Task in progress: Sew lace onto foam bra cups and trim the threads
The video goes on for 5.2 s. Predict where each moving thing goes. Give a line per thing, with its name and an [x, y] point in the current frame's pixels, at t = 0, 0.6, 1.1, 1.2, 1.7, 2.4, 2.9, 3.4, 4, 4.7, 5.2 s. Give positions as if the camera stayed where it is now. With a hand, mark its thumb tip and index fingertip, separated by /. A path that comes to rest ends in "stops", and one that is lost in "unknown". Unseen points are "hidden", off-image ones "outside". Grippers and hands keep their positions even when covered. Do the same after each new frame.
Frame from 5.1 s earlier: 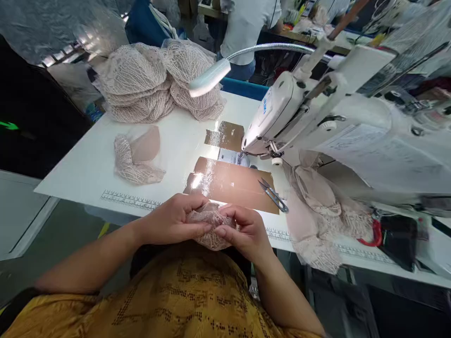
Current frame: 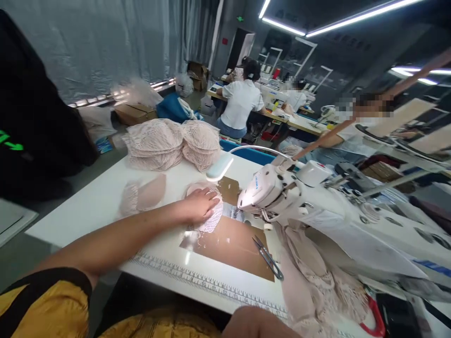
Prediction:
pink foam bra cup with lace: [206, 207] [189, 209] [189, 209] [191, 212] [136, 200] stops
pink foam bra cup with lace: [142, 195] [162, 238] [189, 297] [209, 303] [219, 270] [211, 299] [207, 277] [209, 268] [214, 273] [205, 292] [204, 293]

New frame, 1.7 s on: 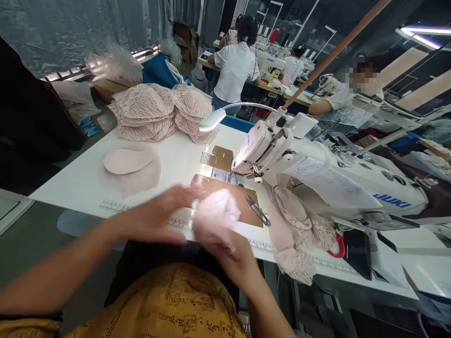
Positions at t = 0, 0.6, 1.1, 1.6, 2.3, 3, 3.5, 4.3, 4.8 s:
pink foam bra cup with lace: [216, 218] [210, 236] [206, 224] [207, 217] [212, 220] [205, 232] [204, 234] [212, 227] [213, 233]
left hand: [182, 227]/[197, 193] [195, 235]/[217, 200] [196, 235]/[208, 224] [194, 209]/[200, 206] [203, 243]/[200, 250] [200, 230]/[198, 229] [211, 215]/[211, 217] [188, 209]/[195, 211] [220, 217]/[218, 222]
right hand: [225, 244]/[219, 250] [216, 216]/[211, 219] [224, 210]/[231, 215] [227, 208]/[221, 204] [234, 204]/[232, 201] [215, 218]/[211, 223] [212, 213]/[217, 222] [232, 210]/[230, 216] [224, 215]/[222, 217]

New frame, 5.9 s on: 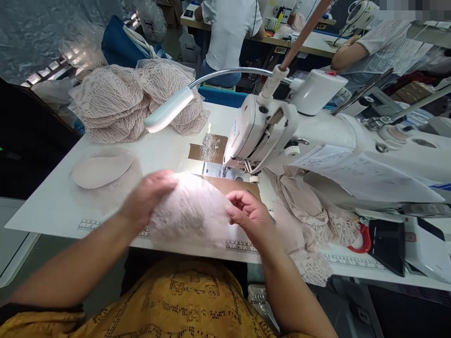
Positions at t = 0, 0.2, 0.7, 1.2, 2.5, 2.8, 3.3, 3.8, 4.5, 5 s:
pink foam bra cup with lace: [190, 212] [159, 160] [195, 181] [195, 180] [198, 169] [199, 206] [194, 214] [196, 208] [204, 210] [198, 195]
left hand: [180, 182]/[174, 188] [161, 147]/[159, 158] [222, 201]/[215, 200] [222, 186]/[225, 183] [211, 174]/[216, 165] [202, 223]/[213, 225] [205, 188]/[204, 188] [197, 160]/[191, 158] [213, 192]/[222, 181] [210, 180]/[224, 177]
right hand: [226, 207]/[226, 203] [244, 202]/[241, 202] [230, 195]/[219, 190] [233, 194]/[221, 184] [233, 193]/[221, 186] [233, 193]/[222, 187] [218, 203]/[212, 197] [221, 200]/[214, 199] [233, 193]/[223, 184] [230, 190]/[222, 182]

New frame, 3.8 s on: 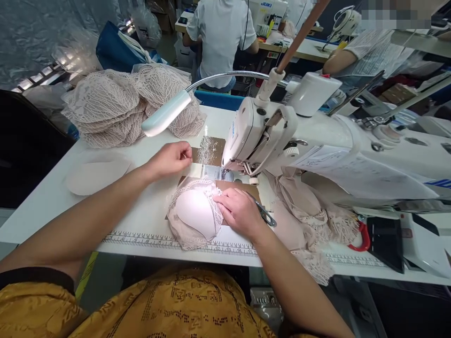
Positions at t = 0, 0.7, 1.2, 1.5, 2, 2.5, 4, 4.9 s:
pink foam bra cup with lace: [195, 212] [204, 214] [197, 198] [200, 193] [197, 194] stops
left hand: [196, 163]/[189, 161] [213, 196]/[221, 183] [209, 183]/[222, 180] [214, 200]/[215, 190] [207, 185]/[200, 194] [206, 206]/[217, 205] [210, 205]/[224, 196] [207, 196]/[221, 187]
right hand: [220, 204]/[214, 202] [232, 195]/[222, 187] [230, 193]/[221, 184] [233, 198]/[224, 195] [229, 202]/[218, 202] [230, 217]/[219, 212] [232, 211]/[223, 207] [229, 209]/[222, 204]

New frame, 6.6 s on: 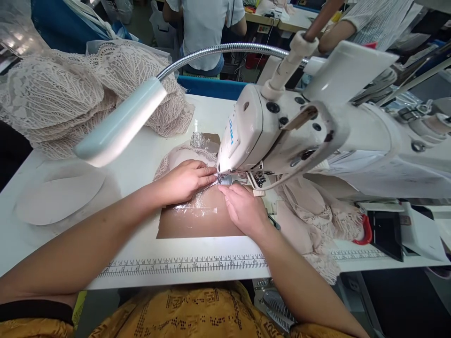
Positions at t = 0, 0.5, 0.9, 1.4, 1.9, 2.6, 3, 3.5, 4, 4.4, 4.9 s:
pink foam bra cup with lace: [186, 173] [186, 172] [192, 202] [192, 203] [193, 196] [191, 194] [192, 193] [193, 194] [191, 192] stops
left hand: [205, 183]/[219, 178] [203, 182]/[217, 175] [207, 192]/[201, 191] [211, 201]/[219, 190] [212, 197]/[218, 182] [212, 203]/[221, 194] [183, 169]/[172, 172] [202, 190]/[201, 179] [199, 189]/[199, 183] [200, 190]/[202, 183] [203, 187]/[202, 177]
right hand: [230, 197]/[218, 186] [228, 196]/[217, 186] [231, 194]/[221, 187] [227, 197]/[218, 189] [230, 195]/[221, 188] [234, 198]/[223, 193] [215, 212]/[211, 209] [221, 212]/[214, 209] [231, 200]/[223, 199] [230, 199]/[219, 195] [229, 197]/[219, 191]

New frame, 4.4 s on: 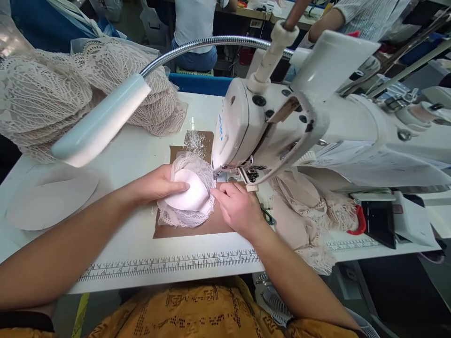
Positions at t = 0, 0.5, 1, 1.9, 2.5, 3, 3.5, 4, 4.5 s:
pink foam bra cup with lace: [186, 191] [188, 189] [190, 182] [189, 176] [188, 176] [188, 175] [182, 173] stops
left hand: [194, 188]/[196, 181] [197, 185]/[197, 175] [196, 180]/[194, 173] [188, 169]/[188, 158] [180, 182]/[175, 179] [188, 182]/[182, 186] [203, 201]/[208, 198] [205, 197]/[209, 192] [203, 192]/[202, 195]
right hand: [225, 196]/[214, 193] [224, 194]/[215, 189] [225, 194]/[216, 186] [224, 196]/[212, 188] [228, 192]/[217, 185] [219, 199]/[208, 192] [221, 203]/[210, 202] [222, 197]/[212, 191] [218, 197]/[209, 190]

